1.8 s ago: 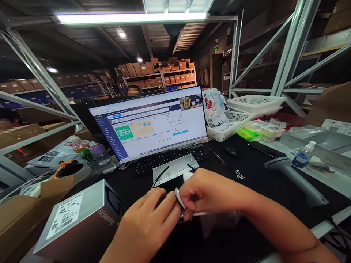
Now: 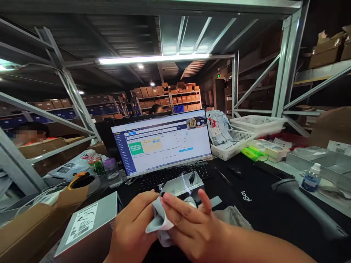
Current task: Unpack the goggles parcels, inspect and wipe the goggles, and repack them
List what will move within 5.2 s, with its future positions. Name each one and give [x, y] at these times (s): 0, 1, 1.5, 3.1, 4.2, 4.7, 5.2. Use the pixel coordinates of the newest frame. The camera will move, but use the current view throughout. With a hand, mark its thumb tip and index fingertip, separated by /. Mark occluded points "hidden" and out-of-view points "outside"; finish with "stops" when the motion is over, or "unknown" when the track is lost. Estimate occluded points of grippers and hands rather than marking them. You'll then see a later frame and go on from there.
clear goggles with black arms: [185, 193] [173, 198] [171, 205] [182, 196] [200, 150] [230, 151] [231, 153]
light grey cleaning cloth: [160, 221] [212, 159] [188, 202] hidden [208, 175] stops
narrow white protective sleeve: [216, 201] [216, 201] [216, 201] [216, 201] [216, 201] [209, 201] [200, 200]
left hand: [162, 210]/[164, 206] [163, 206]/[159, 208] [171, 211]/[171, 205] [170, 205]/[165, 204] [187, 212]/[194, 210] [229, 191]/[226, 187] [233, 186]/[228, 186]
right hand: [176, 227]/[164, 220] [207, 159]/[210, 163] [170, 211]/[179, 211] unknown

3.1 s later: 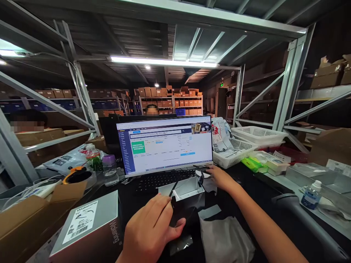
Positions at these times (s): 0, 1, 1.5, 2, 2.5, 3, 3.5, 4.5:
clear goggles with black arms: [189, 201] [207, 156] [235, 161] [236, 163] [229, 160] [197, 137] [195, 141] [192, 148]
narrow white protective sleeve: [210, 212] [210, 212] [205, 210] [199, 208] [192, 206] [166, 188] [164, 187] [165, 206]
left hand: [178, 210]/[172, 208] [192, 218]/[198, 217] [230, 201]/[226, 197] [234, 196]/[230, 196] [188, 187]/[182, 193] [164, 184]/[157, 183] [158, 184]/[146, 180] [164, 190]/[161, 198]

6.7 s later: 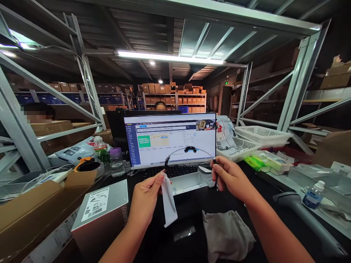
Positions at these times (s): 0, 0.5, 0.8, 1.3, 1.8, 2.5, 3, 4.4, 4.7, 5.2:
clear goggles with black arms: [190, 154] [191, 157] [190, 161] [190, 167] [183, 163] [231, 172] [234, 173] [225, 254] [224, 239] [232, 258]
narrow white protective sleeve: [169, 202] [177, 208] [169, 202] [173, 200] [176, 176] [233, 177] [235, 178] [228, 258] [231, 249] outside
grey drawstring pouch: [227, 235] [227, 235] [227, 235] [227, 235] [227, 235] [244, 234] [193, 220] [179, 221] [178, 224] [179, 235]
left hand: [166, 174]/[167, 174] [174, 184]/[172, 177] [170, 177]/[169, 180] [169, 180]/[169, 183] [167, 177]/[164, 174] [219, 228]/[223, 226] [180, 189]/[186, 181] [174, 246]/[174, 239] [177, 241]/[182, 245] [185, 243]/[189, 252]
right hand: [211, 165]/[211, 170] [210, 167]/[212, 172] [212, 175]/[214, 180] [207, 184]/[210, 182] [200, 170]/[198, 172] [246, 173]/[247, 175] [250, 176]/[249, 180] outside outside/[244, 257] outside

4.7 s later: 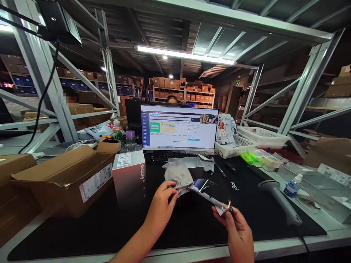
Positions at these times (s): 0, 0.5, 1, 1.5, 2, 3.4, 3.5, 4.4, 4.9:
clear goggles with black arms: [208, 196] [212, 204] [206, 201] [205, 202] [196, 204] [196, 212] [196, 213] [183, 214] [183, 214]
narrow white protective sleeve: [213, 202] [216, 210] [208, 206] [206, 207] [197, 206] [198, 212] [198, 214] [185, 209] [184, 209]
grey drawstring pouch: [178, 175] [179, 177] [178, 177] [178, 178] [177, 179] [188, 180] [188, 181] [168, 196] [158, 207]
left hand: [175, 192]/[179, 195] [181, 191]/[183, 197] [182, 193]/[184, 197] [178, 192]/[180, 197] [172, 190]/[174, 194] [182, 201]/[177, 207] [182, 196]/[179, 203] [167, 221]/[164, 234] [166, 225]/[163, 241]
right hand: [226, 213]/[221, 208] [232, 223]/[225, 218] [225, 219]/[218, 217] [219, 225]/[212, 217] [212, 234]/[202, 225] [206, 228]/[202, 220] [205, 230]/[201, 222] [200, 224]/[190, 217] [192, 218]/[186, 223]

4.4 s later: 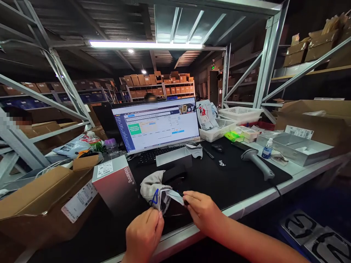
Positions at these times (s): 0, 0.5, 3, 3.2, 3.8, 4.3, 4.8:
grey drawstring pouch: [154, 189] [146, 201] hidden [171, 218] [162, 216] [161, 134] [165, 183]
black zippered goggles case: [175, 180] [175, 180] [175, 180] [175, 180] [175, 180] [171, 185] [175, 190]
right hand: [190, 203]/[181, 200] [183, 201]/[178, 207] [201, 174]/[199, 169] [191, 204]/[187, 186] [177, 216]/[161, 198] [159, 141]/[162, 131] [178, 185]/[167, 181]

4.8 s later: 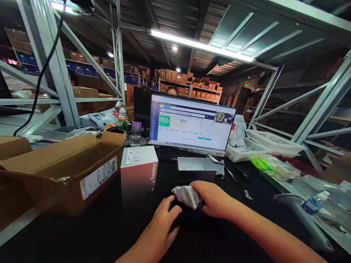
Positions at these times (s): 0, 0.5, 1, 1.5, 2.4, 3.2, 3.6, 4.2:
grey drawstring pouch: [187, 196] [183, 202] [184, 200] [184, 199] hidden hidden hidden hidden
black zippered goggles case: [189, 205] [186, 211] [184, 211] [179, 207] [182, 201] [193, 204] [193, 200] [201, 194]
left hand: [168, 227]/[180, 215] [165, 226]/[180, 208] [168, 220]/[176, 197] [168, 216]/[169, 193] [170, 206]/[165, 220] [209, 186]/[210, 195] [197, 203]/[198, 181] [196, 210]/[198, 184]
right hand: [201, 205]/[191, 194] [190, 207]/[184, 198] [191, 206]/[192, 203] [189, 216]/[183, 208] [202, 219]/[195, 184] [199, 195]/[193, 192] [201, 191]/[196, 197] [237, 183]/[226, 191]

